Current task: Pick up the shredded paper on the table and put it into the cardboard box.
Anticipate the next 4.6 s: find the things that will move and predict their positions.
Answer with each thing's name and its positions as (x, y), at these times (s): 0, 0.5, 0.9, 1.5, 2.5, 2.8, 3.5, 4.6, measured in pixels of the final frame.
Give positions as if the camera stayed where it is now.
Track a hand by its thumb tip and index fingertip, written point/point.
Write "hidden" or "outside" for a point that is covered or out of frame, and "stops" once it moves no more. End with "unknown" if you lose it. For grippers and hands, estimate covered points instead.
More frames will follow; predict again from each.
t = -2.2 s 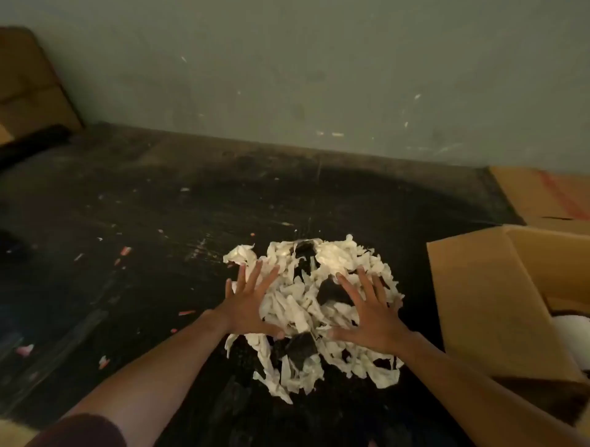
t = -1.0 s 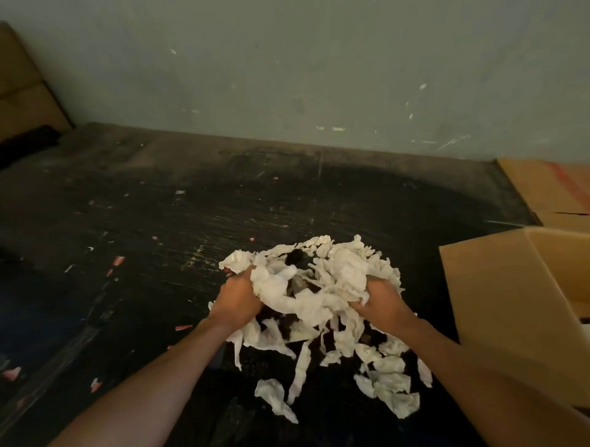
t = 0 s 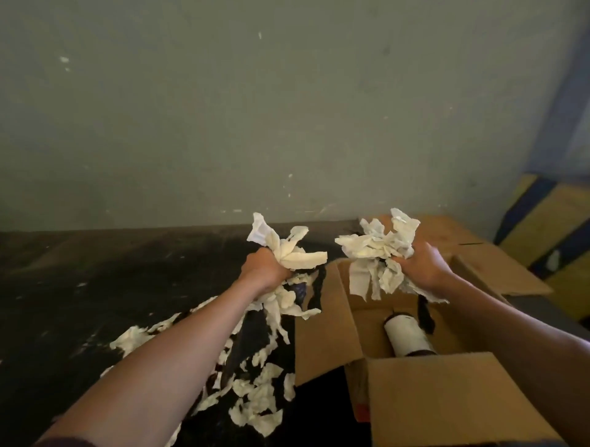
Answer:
handful of white shredded paper: (284, 258) (381, 265) (377, 290) (381, 322) (378, 325) hidden hidden hidden
handful of white shredded paper: (380, 251) (433, 268) (426, 287) (444, 319) (442, 331) (434, 333) (446, 338) hidden
left hand: (296, 271)/(286, 261) (393, 273)/(377, 270) (411, 305)/(379, 291) (405, 343)/(395, 344) (368, 288)/(345, 263) (404, 313)/(383, 290) (418, 325)/(395, 308) (323, 324)/(308, 305)
right hand: (386, 257)/(396, 265) (434, 274)/(443, 274) (425, 301)/(419, 286) (457, 346)/(432, 323) (432, 318)/(434, 321) (418, 312)/(416, 301) (426, 322)/(412, 308) (370, 321)/(367, 295)

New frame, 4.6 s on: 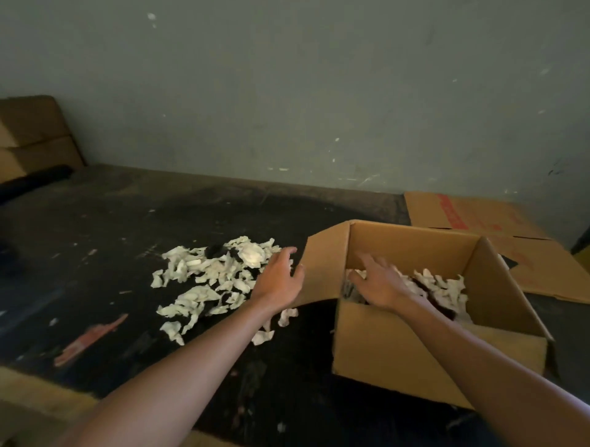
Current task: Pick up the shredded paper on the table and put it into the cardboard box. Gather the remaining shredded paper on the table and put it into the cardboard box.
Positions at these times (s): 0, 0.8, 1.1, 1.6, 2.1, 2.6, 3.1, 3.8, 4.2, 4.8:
handful of white shredded paper: hidden hidden hidden hidden hidden hidden hidden (193, 287) (197, 281) (174, 241)
handful of white shredded paper: hidden hidden hidden hidden hidden hidden hidden (218, 285) (225, 282) (245, 239)
left hand: (302, 261)/(296, 246) (176, 391)/(157, 361) (190, 361)/(162, 325) (167, 299)/(168, 288) (178, 271)/(184, 262) (195, 253)/(189, 247) (205, 239)/(206, 234) (190, 294)/(196, 277) (194, 279)/(192, 272) (172, 238)/(169, 243)
right hand: (349, 270)/(357, 250) (226, 398)/(256, 343) (213, 352)/(247, 312) (224, 281)/(237, 272) (210, 275)/(221, 270) (276, 265)/(294, 264) (254, 227)/(268, 227) (205, 299)/(218, 285) (220, 285)/(224, 276) (239, 236)/(237, 235)

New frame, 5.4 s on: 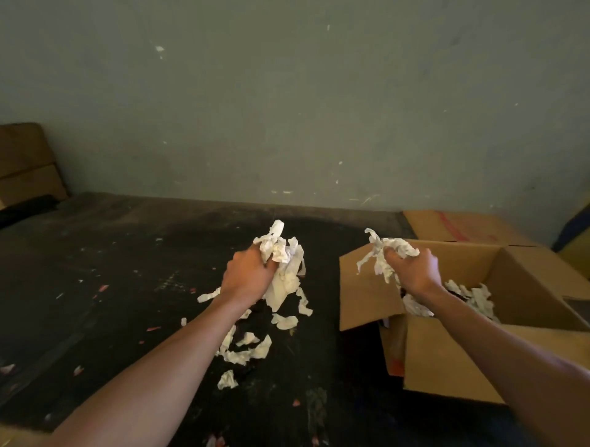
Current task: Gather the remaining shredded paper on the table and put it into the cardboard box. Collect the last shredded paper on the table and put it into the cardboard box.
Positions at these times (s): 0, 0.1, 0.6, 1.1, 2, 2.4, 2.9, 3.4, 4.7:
handful of white shredded paper: (281, 260) (306, 258) (430, 240) (435, 266) (440, 301) (440, 313) hidden hidden hidden
handful of white shredded paper: (387, 254) (414, 254) (504, 245) (473, 264) (474, 299) (484, 315) hidden hidden hidden
left hand: (278, 253)/(274, 258) (304, 249)/(300, 256) (436, 231)/(422, 238) (442, 263)/(428, 246) (445, 301)/(429, 291) (448, 316)/(427, 304) (452, 315)/(433, 325) (396, 285)/(385, 262) (218, 347)/(211, 329)
right hand: (387, 249)/(389, 260) (415, 251)/(418, 262) (505, 241)/(503, 248) (466, 257)/(466, 257) (468, 292)/(463, 285) (486, 315)/(482, 316) (487, 310)/(489, 319) (417, 279)/(416, 260) (228, 337)/(230, 319)

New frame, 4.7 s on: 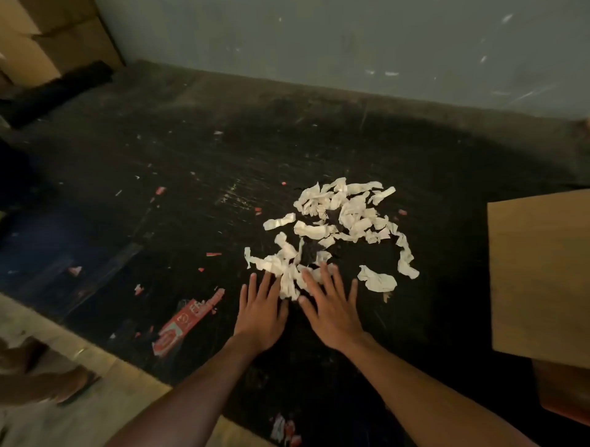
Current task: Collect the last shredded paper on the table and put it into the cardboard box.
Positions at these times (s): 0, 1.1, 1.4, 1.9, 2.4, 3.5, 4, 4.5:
handful of white shredded paper: hidden hidden hidden (282, 232) (280, 254) (266, 227) (311, 242) (572, 321)
handful of white shredded paper: hidden hidden hidden (310, 242) (314, 263) (369, 220) (503, 244) outside
left hand: (286, 299)/(278, 272) (283, 189)/(276, 178) (317, 171)/(318, 174) (286, 220)/(284, 239) (278, 279)/(290, 244) (266, 214)/(261, 243) (312, 215)/(306, 252) (579, 273)/(523, 314)
right hand: (301, 294)/(303, 267) (392, 185)/(403, 184) (350, 173)/(356, 172) (303, 251)/(301, 236) (297, 296)/(294, 265) (365, 210)/(366, 230) (490, 218)/(492, 250) outside

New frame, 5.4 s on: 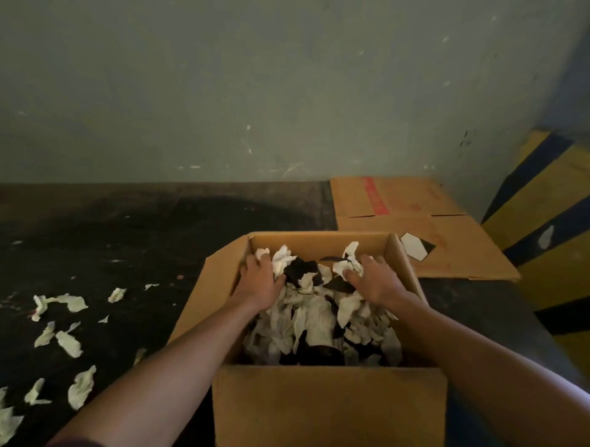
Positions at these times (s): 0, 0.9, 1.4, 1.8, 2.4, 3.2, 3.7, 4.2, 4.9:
handful of white shredded paper: (277, 261) (295, 281) (294, 284) (294, 284) hidden hidden hidden hidden hidden
handful of white shredded paper: (348, 264) (334, 276) (342, 277) (342, 277) hidden hidden hidden hidden hidden
small wad of white paper scraps: hidden hidden hidden hidden (80, 388) (80, 388) (78, 381) (75, 355) (59, 361)
left hand: (284, 275)/(271, 259) (306, 291)/(292, 273) (301, 329)/(289, 330) (315, 355)/(312, 363) (192, 321)/(206, 300) outside outside (8, 346)/(2, 324) (0, 382)/(39, 317)
right hand: (344, 269)/(354, 261) (344, 294)/(346, 269) (356, 321)/(351, 305) (350, 356)/(360, 364) (235, 314)/(249, 281) outside/(46, 444) (18, 427)/(55, 374) (120, 297)/(143, 281) (14, 378)/(34, 335)

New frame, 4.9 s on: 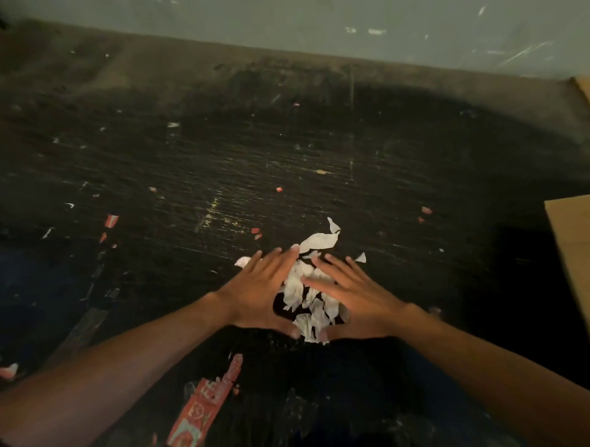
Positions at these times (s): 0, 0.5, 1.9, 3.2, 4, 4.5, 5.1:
small wad of white paper scraps: (293, 286) (295, 317) (317, 221) (295, 318) (351, 417) outside outside
small wad of white paper scraps: (324, 304) (329, 332) (357, 276) (360, 338) (463, 376) outside outside
left hand: (300, 334)/(297, 249) (295, 317)/(294, 310) (321, 226)/(314, 226) (305, 320)/(297, 329) outside outside outside
right hand: (317, 333)/(302, 274) (321, 331)/(326, 325) (355, 273)/(356, 251) (361, 336)/(363, 325) (480, 410)/(480, 378) outside outside

